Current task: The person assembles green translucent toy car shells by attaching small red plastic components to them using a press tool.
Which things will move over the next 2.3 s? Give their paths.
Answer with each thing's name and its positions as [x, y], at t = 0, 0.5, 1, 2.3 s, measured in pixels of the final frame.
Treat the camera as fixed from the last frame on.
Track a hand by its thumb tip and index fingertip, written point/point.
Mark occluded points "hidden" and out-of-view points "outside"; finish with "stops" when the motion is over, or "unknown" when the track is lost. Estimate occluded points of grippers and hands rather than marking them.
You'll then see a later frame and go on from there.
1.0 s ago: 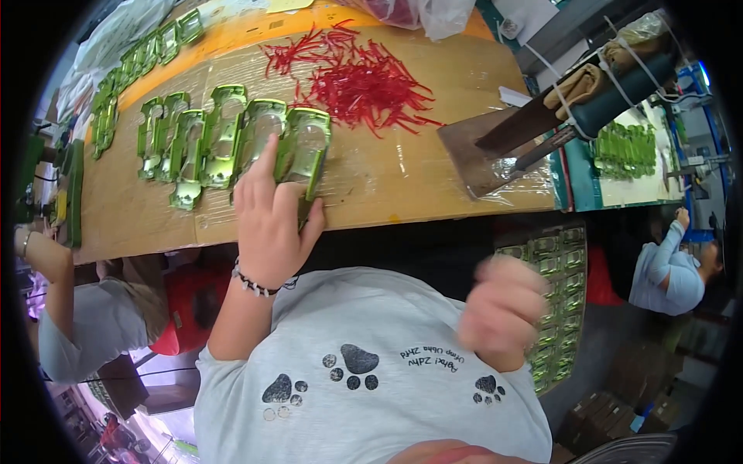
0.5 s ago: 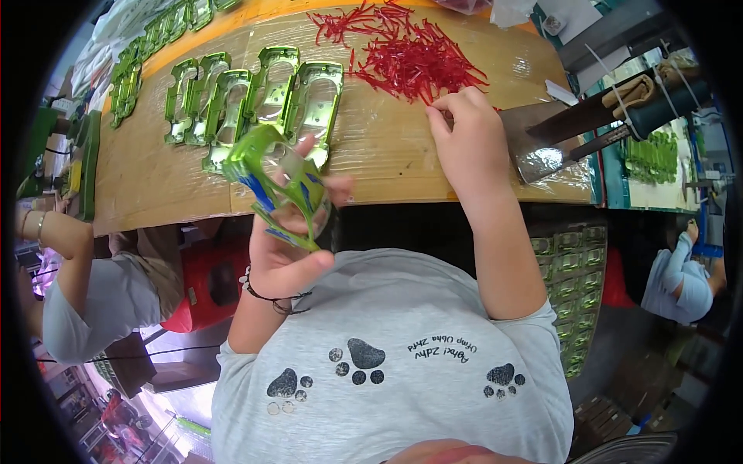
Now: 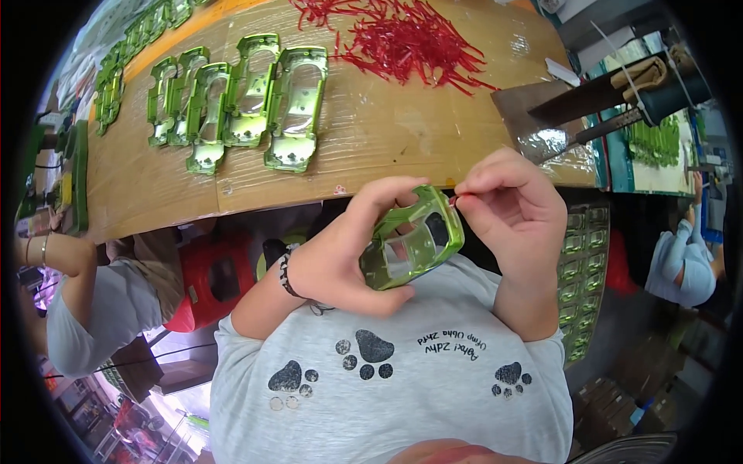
green toy car shell: [411, 238] [445, 241] [464, 245] [489, 244]
small red plastic strip: [454, 200] [472, 222] [484, 225] hidden
left hand: [403, 293]/[419, 183] [431, 250]/[455, 207] [423, 250]/[472, 220] [485, 291]/[505, 202]
right hand: [459, 205]/[469, 184] [485, 233]/[490, 221] [498, 230]/[504, 220] [500, 277]/[533, 230]

